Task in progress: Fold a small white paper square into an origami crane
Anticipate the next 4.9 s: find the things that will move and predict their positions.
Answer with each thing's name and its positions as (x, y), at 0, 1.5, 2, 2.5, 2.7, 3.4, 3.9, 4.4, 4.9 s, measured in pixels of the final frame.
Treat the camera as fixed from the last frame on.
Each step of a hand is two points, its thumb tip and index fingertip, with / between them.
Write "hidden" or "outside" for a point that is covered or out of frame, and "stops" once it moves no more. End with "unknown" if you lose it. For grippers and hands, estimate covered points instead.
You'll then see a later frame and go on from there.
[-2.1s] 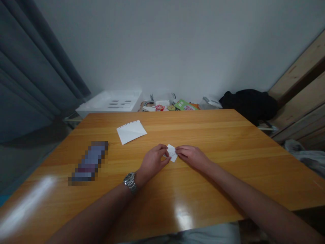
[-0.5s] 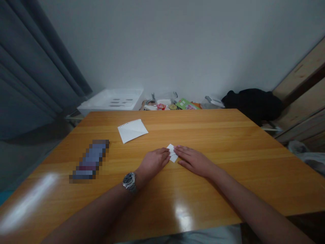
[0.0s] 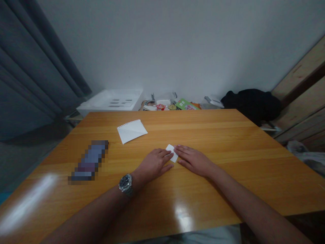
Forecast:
left hand: (173, 165)/(174, 156) (176, 171)/(178, 159) (176, 170)/(177, 159) (177, 170)/(177, 160) (176, 171)/(177, 159) (177, 171)/(177, 159) (176, 171)/(177, 159) (176, 173)/(178, 161) (174, 175)/(179, 164)
right hand: (179, 162)/(173, 150) (184, 156)/(178, 149) (184, 153)/(179, 146) (184, 156)/(177, 150) (184, 154)/(178, 148) (183, 161)/(175, 153) (184, 156)/(177, 150) (184, 153)/(178, 146) unknown

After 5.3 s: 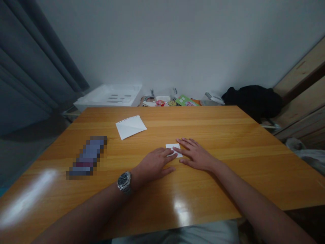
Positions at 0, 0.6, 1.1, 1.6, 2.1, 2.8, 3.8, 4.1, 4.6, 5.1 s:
left hand: (175, 170)/(178, 156) (175, 168)/(176, 156) (168, 159)/(171, 152) (169, 159)/(171, 152) (171, 162)/(173, 151) (170, 161)/(173, 151) (173, 159)/(175, 151) (171, 157)/(172, 150) (171, 155)/(171, 152) (169, 152)/(169, 151)
right hand: (181, 161)/(174, 149) (183, 149)/(177, 141) (183, 153)/(177, 145) (177, 163)/(174, 146) (182, 160)/(177, 145) (183, 155)/(176, 146) (183, 156)/(177, 149) (181, 156)/(176, 153) (177, 157)/(174, 156) (179, 153)/(176, 153)

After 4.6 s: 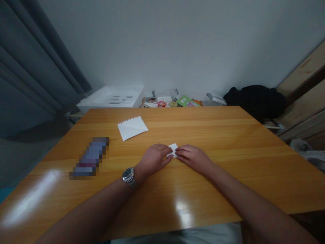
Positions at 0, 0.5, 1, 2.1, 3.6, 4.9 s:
left hand: (173, 156)/(173, 153) (171, 153)/(171, 151) (168, 148)/(170, 141) (173, 159)/(173, 150) (175, 170)/(179, 162) (177, 175)/(180, 161)
right hand: (178, 158)/(175, 157) (181, 154)/(177, 154) (178, 147)/(178, 146) (179, 156)/(174, 151) (182, 148)/(180, 149) (180, 147)/(182, 148)

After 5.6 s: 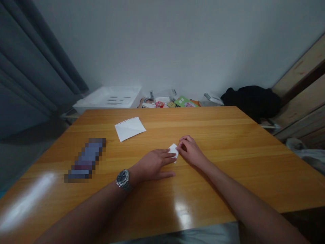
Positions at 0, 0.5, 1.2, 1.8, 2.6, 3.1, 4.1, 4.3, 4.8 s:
left hand: (175, 176)/(178, 161) (171, 175)/(176, 166) (172, 177)/(178, 161) (174, 175)/(178, 163) (172, 176)/(178, 162) (171, 175)/(178, 162) (170, 177)/(177, 165) (171, 176)/(178, 162) (169, 165)/(174, 154)
right hand: (178, 147)/(180, 148) (177, 147)/(180, 148) (178, 147)/(179, 148) (177, 147)/(180, 148) (178, 150)/(179, 149) (178, 150)/(179, 148) (180, 145)/(180, 146) (180, 146)/(179, 146) (178, 151)/(173, 149)

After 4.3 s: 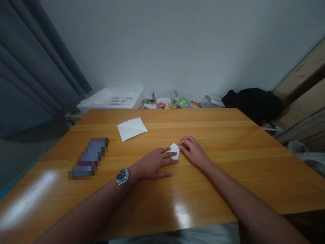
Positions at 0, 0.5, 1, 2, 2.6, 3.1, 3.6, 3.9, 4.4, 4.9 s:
left hand: (172, 176)/(179, 162) (170, 165)/(175, 155) (170, 160)/(173, 155) (171, 156)/(172, 155) (170, 153)/(171, 152) (172, 160)/(173, 154) (171, 158)/(172, 153) (171, 158)/(175, 152) (172, 157)/(173, 154) (172, 157)/(171, 155)
right hand: (181, 146)/(180, 147) (179, 151)/(174, 150) (178, 154)/(173, 154) (175, 158)/(171, 154) (176, 155)/(173, 154) (178, 152)/(176, 152) (181, 152)/(178, 152) (181, 152)/(177, 152) (180, 151)/(178, 153) (179, 155)/(175, 152)

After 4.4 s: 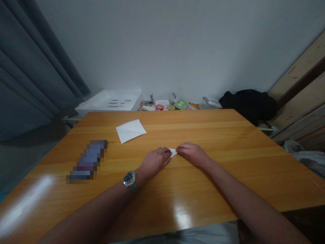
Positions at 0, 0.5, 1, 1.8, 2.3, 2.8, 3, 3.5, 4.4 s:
left hand: (171, 158)/(172, 156) (172, 159)/(171, 156) (172, 167)/(175, 156) (174, 168)/(175, 158) stops
right hand: (179, 153)/(177, 154) (178, 156)/(174, 154) (180, 157)/(173, 150) (181, 152)/(175, 144) (181, 153)/(176, 146) (181, 155)/(175, 147) (182, 159)/(175, 151) (182, 152)/(176, 145) (181, 155)/(175, 149)

